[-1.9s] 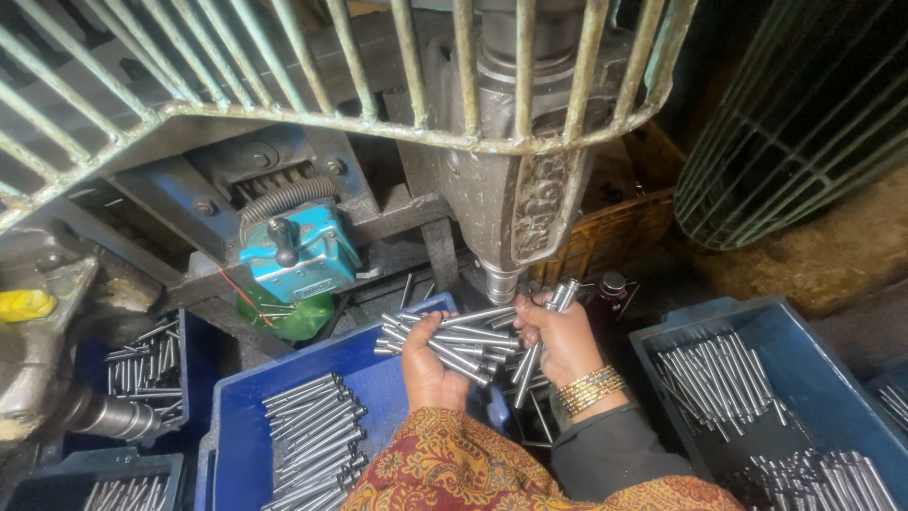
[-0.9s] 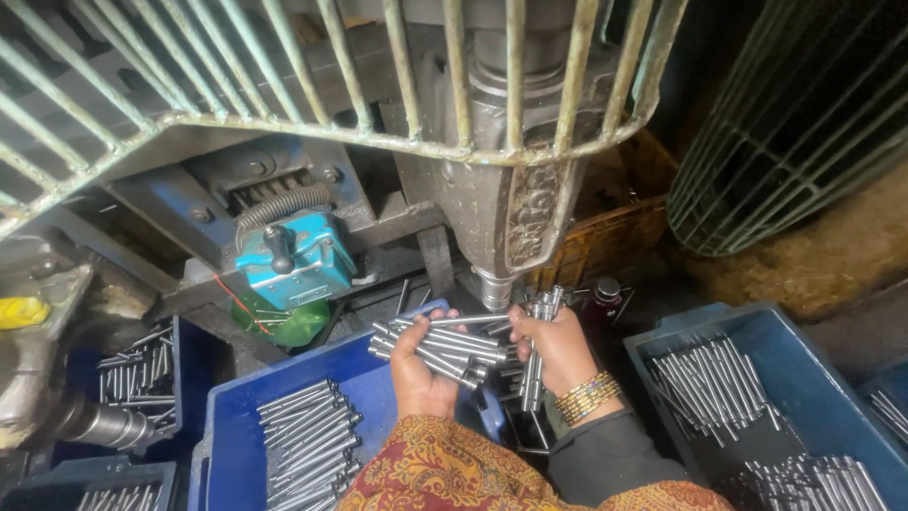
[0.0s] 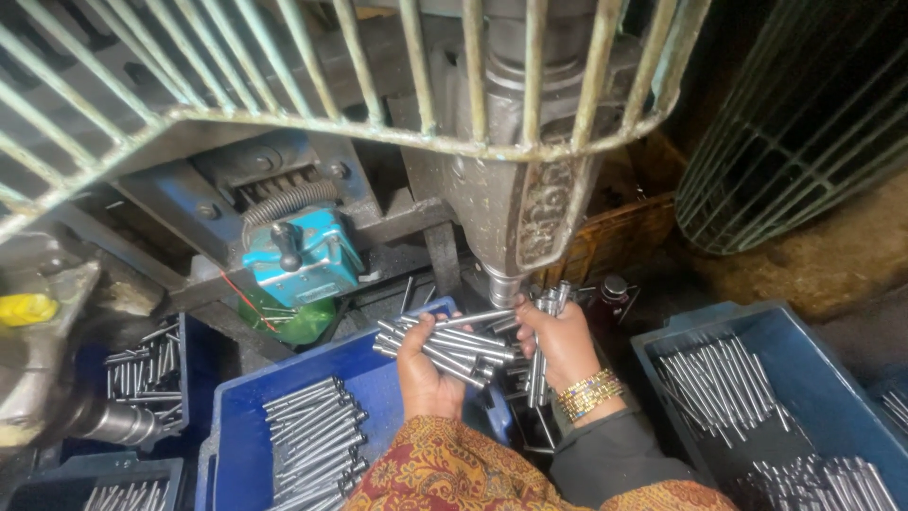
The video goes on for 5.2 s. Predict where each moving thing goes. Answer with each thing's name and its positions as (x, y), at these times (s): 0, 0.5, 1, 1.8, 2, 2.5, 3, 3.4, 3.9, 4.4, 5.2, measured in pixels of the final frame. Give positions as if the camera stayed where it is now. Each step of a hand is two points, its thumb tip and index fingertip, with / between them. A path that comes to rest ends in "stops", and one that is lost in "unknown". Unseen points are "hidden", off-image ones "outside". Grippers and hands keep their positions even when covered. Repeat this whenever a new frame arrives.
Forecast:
bunch of steel rods: (543, 343) (529, 334) (549, 347) (543, 346) (543, 346) (559, 318) (543, 340) (541, 339) (538, 341) (531, 341) (530, 355)
left hand: (434, 316)/(429, 314) (444, 329)/(427, 316) (454, 319)/(439, 314) (449, 314)/(429, 319) (448, 314)/(427, 319) (436, 327)/(418, 319) (460, 316)/(439, 311) (466, 316)/(447, 310) (459, 313)/(443, 306) (457, 312)/(439, 310) (452, 314)/(439, 303)
right hand: (515, 303)/(520, 315) (496, 350)/(505, 333) (516, 308)/(521, 321) (516, 308)/(525, 313) (516, 307)/(520, 311) (549, 315)/(560, 289) (513, 316)/(524, 314) (515, 308)/(524, 308) (512, 309)/(521, 311) (511, 305)/(520, 311) (499, 332)/(497, 323)

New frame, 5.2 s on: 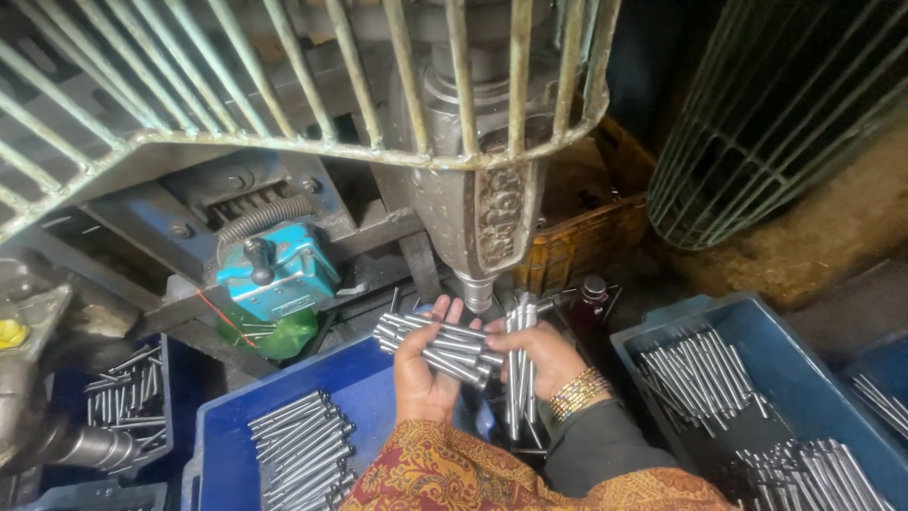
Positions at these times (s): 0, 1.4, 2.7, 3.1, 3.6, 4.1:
bunch of steel rods: (438, 348) (425, 359) (429, 356) (432, 358) (429, 358) (433, 369)
bunch of steel rods: (521, 362) (516, 348) (524, 345) (521, 345) (520, 348) (532, 330)
right hand: (489, 341)/(487, 332) (495, 317)/(501, 320) (497, 319)/(505, 323) (499, 317)/(501, 319) (500, 312)/(503, 316) (530, 296)/(536, 297)

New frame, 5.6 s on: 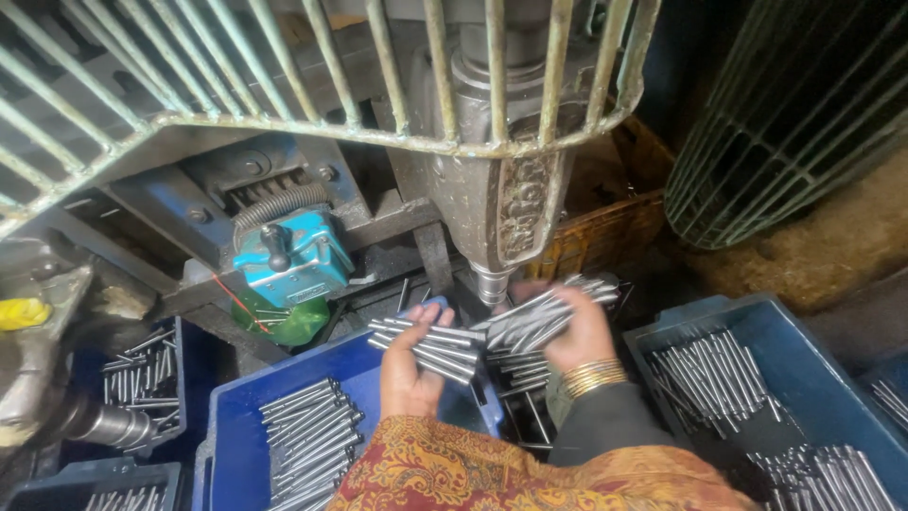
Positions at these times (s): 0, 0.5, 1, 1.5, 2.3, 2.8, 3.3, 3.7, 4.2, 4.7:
bunch of steel rods: (428, 348) (436, 347) (437, 350) (433, 345) (444, 342) (434, 347) (435, 348) (435, 348) (448, 344) (437, 352)
bunch of steel rods: (546, 317) (529, 341) (532, 336) (528, 339) (538, 340) (532, 338) (531, 336) (532, 334) (523, 354) (532, 338)
left hand: (433, 323)/(425, 307) (447, 316)/(440, 299) (445, 308)/(440, 314) (443, 310)/(436, 311) (453, 308)/(458, 300) (441, 313)/(430, 305) (443, 315)/(431, 309) (441, 315)/(435, 306) (454, 318)/(439, 286) (439, 319)/(429, 298)
right hand: (535, 326)/(540, 297) (509, 310)/(513, 309) (512, 304)/(519, 304) (513, 305)/(514, 301) (512, 322)/(519, 319) (510, 316)/(518, 312) (514, 312)/(524, 311) (517, 307)/(529, 311) (503, 335)/(495, 336) (519, 313)/(528, 311)

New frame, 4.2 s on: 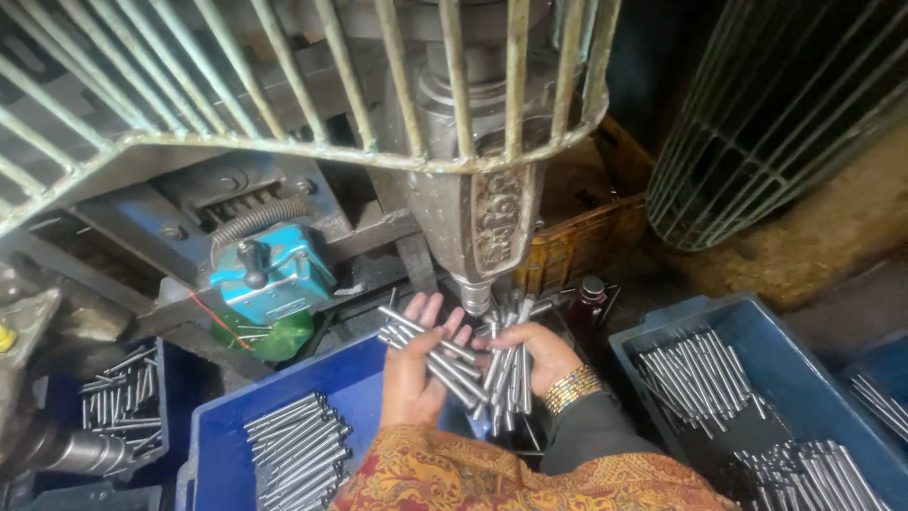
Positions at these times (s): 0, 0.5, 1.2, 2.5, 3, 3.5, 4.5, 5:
bunch of steel rods: (433, 355) (422, 363) (419, 367) (420, 367) (428, 366) (435, 373) (446, 357) (419, 351)
bunch of steel rods: (509, 362) (518, 345) (516, 340) (517, 337) (529, 339) (518, 343) stops
left hand: (438, 328)/(424, 296) (424, 329)/(414, 308) (416, 317)/(414, 325) (417, 324)/(416, 321) (440, 335)/(443, 321) (443, 340)/(433, 317) (478, 354)/(475, 346) (426, 324)/(409, 319)
right hand: (489, 343)/(481, 344) (504, 321)/(513, 318) (495, 322)/(506, 316) (505, 315)/(515, 320) (517, 315)/(520, 318) (499, 321)/(502, 321) (507, 311)/(511, 316) (499, 328)/(497, 327)

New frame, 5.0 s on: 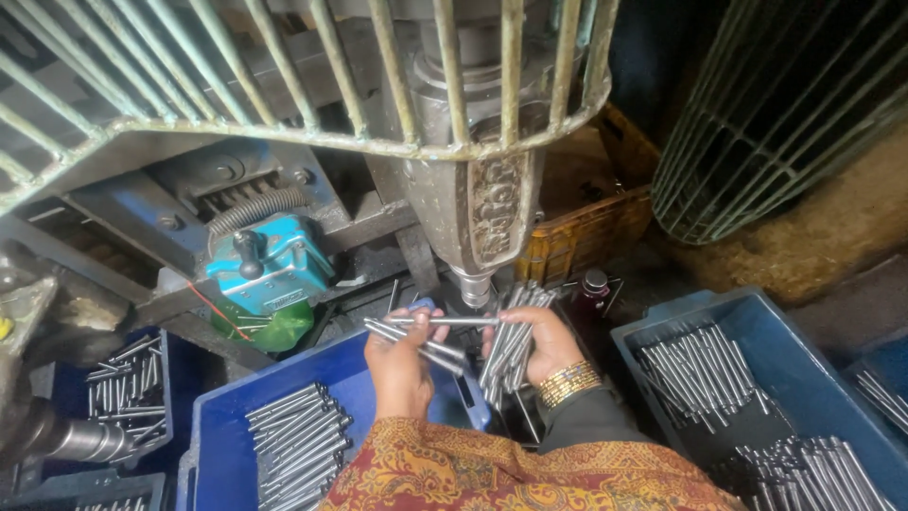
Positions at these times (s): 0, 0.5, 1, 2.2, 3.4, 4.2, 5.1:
bunch of steel rods: (416, 343) (417, 352) (417, 353) (432, 357) (437, 355) (436, 323) (448, 320)
left hand: (423, 317)/(406, 312) (440, 321)/(417, 312) (432, 321)/(416, 312) (448, 315)/(436, 312) (450, 315)/(442, 313) (447, 317)/(436, 314) (454, 307)/(451, 309)

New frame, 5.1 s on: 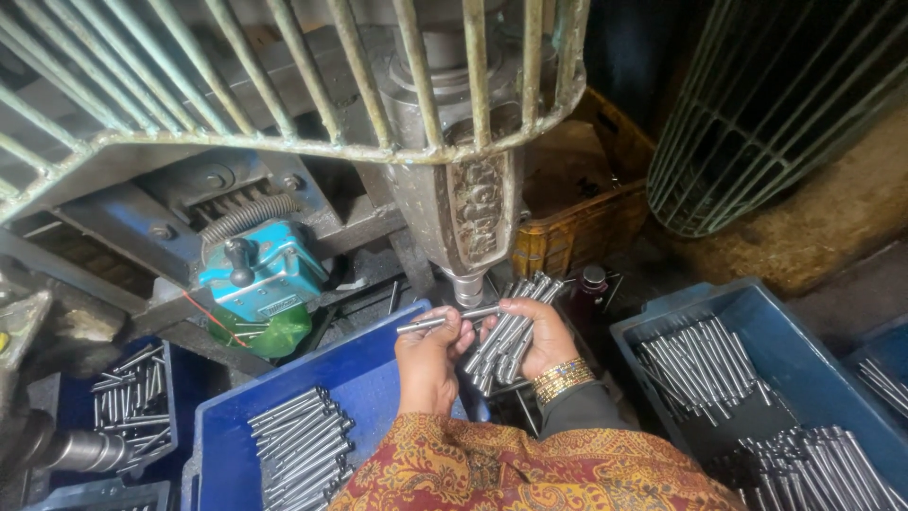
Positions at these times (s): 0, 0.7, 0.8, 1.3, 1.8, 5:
bunch of steel rods: (509, 334) (533, 335) (531, 357) outside hidden hidden
left hand: (453, 306)/(450, 309) (432, 330)/(475, 329) (483, 347)/(508, 342) outside outside/(828, 483) unknown
right hand: (497, 305)/(504, 305) (525, 317)/(514, 309) (526, 337)/(508, 321) outside/(570, 450) unknown

